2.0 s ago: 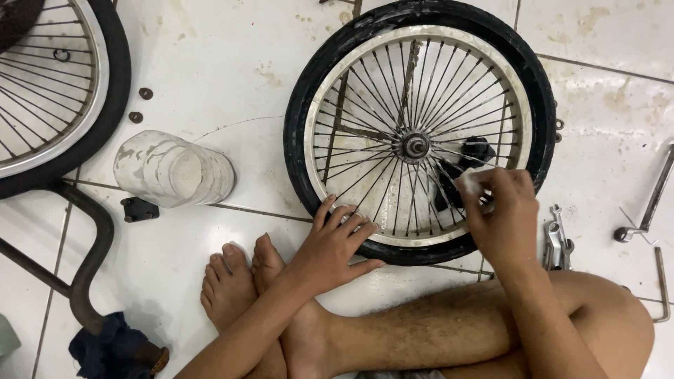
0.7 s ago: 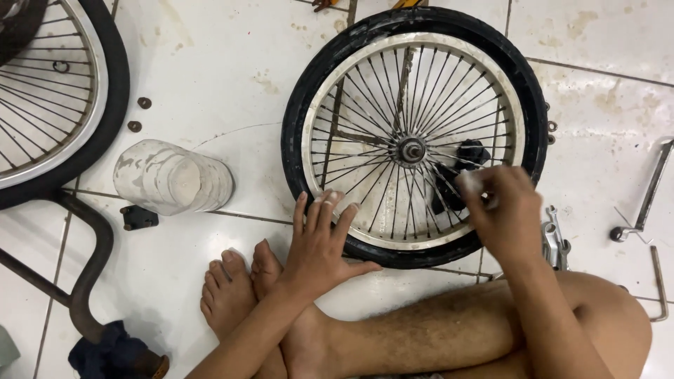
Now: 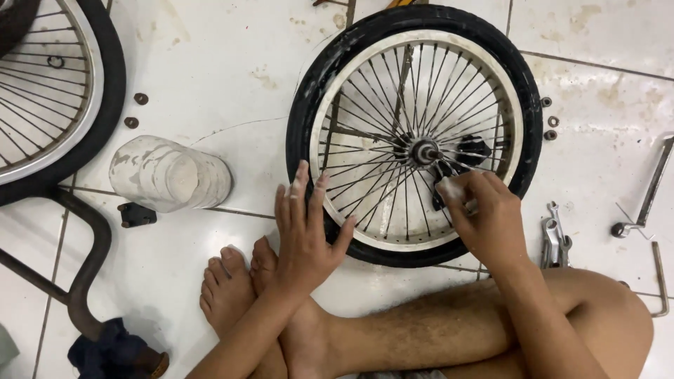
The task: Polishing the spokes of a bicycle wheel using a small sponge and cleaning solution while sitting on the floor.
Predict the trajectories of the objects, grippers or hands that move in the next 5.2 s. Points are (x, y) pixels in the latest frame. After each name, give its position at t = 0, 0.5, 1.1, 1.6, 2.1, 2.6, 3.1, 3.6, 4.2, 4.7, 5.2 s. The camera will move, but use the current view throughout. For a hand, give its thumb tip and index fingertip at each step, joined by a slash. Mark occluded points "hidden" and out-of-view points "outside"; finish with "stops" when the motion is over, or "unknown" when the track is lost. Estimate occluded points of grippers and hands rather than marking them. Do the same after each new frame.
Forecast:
small soapy sponge: (451, 191) (488, 171) (452, 198) (435, 224) (430, 218) (451, 179) (480, 161) (474, 166) (442, 180) (494, 201) (439, 234)
left hand: (356, 212)/(328, 169) (371, 241)/(356, 206) (371, 232)/(361, 203) (370, 237)/(363, 210) (367, 235)/(359, 210) (369, 236)/(360, 208) (369, 231)/(359, 207) (370, 230)/(350, 188) (374, 239)/(355, 198) (367, 237)/(357, 194) (371, 234)/(362, 199)
right hand: (444, 190)/(452, 190) (485, 170)/(494, 173) (444, 197)/(460, 203) (429, 225)/(436, 227) (428, 223)/(434, 214) (451, 185)/(463, 182) (473, 159)/(489, 167) (464, 163)/(482, 168) (444, 182)/(455, 182) (488, 197)/(504, 206) (435, 240)/(441, 237)

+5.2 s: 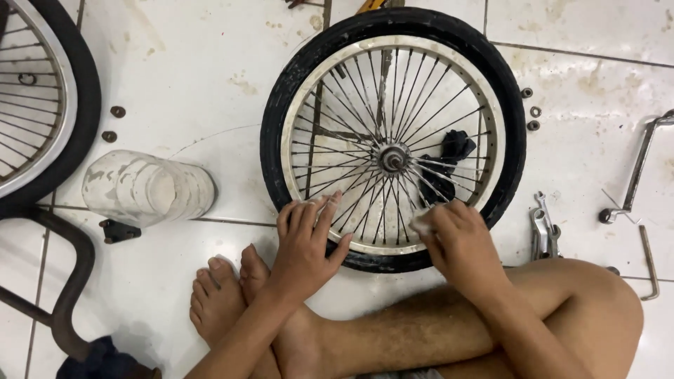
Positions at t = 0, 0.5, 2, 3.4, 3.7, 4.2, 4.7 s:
small soapy sponge: (421, 225) (471, 179) (406, 191) (421, 174) (410, 188) (467, 165) (445, 204)
left hand: (353, 232)/(340, 198) (353, 230)/(340, 201) (359, 239)/(348, 205) (357, 237)/(345, 206) (357, 238)/(345, 206) (355, 240)/(345, 202) (359, 238)/(351, 208)
right hand: (418, 231)/(423, 229) (463, 183)/(482, 185) (403, 190)/(409, 190) (421, 173)/(429, 172) (407, 190)/(413, 186) (465, 160)/(478, 172) (441, 209)/(450, 202)

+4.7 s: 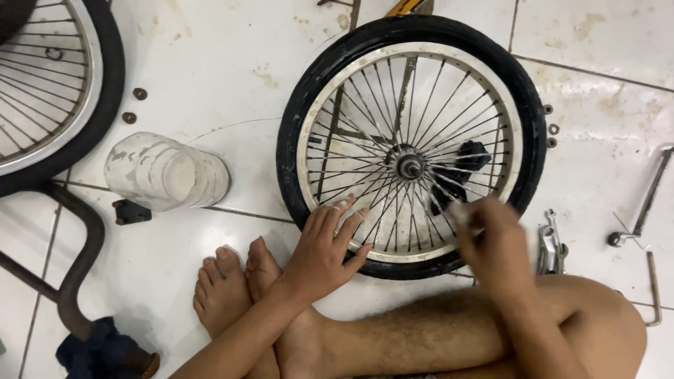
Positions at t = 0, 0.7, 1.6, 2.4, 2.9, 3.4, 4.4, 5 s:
black-tyred bicycle wheel with soapy white rim: (411, 153) (402, 148) (400, 150) (395, 151) (397, 147) (406, 154) (400, 153) (396, 151)
small soapy sponge: (458, 214) (471, 188) (431, 203) (413, 189) (484, 170) (519, 176) (415, 210) (403, 206)
left hand: (372, 241)/(366, 211) (355, 221)/(344, 184) (365, 233)/(363, 195) (357, 234)/(365, 200) (375, 241)/(360, 195) (371, 241)/(360, 206) (367, 233)/(364, 201) (373, 246)/(370, 209)
right hand: (454, 219)/(463, 212) (464, 187)/(479, 187) (422, 206)/(431, 203) (406, 187)/(412, 185) (478, 165)/(489, 169) (511, 171)/(522, 179) (410, 212)/(412, 212) (400, 205)/(399, 205)

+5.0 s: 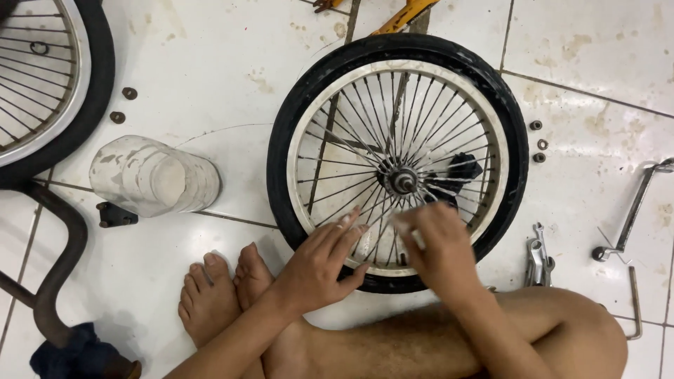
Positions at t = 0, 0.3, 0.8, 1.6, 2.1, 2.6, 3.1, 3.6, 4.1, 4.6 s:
small soapy sponge: (401, 222) (427, 205) (421, 225) (448, 196) (444, 205) (414, 242) (409, 246) (431, 219) (464, 200) (430, 224)
left hand: (369, 261)/(369, 224) (364, 250)/(364, 217) (372, 259)/(356, 220) (372, 274)/(366, 242) (367, 291)/(369, 254) (364, 288)/(369, 254) (364, 254)/(356, 218) (347, 230)/(337, 196) (342, 226)/(334, 194) (342, 228)/(337, 197)
right hand: (398, 221)/(398, 221) (417, 211)/(421, 209) (416, 231)/(415, 219) (446, 193)/(450, 189) (440, 210)/(445, 198) (416, 245)/(409, 235) (405, 253)/(401, 242) (426, 224)/(432, 214) (459, 198)/(469, 194) (424, 229)/(424, 216)

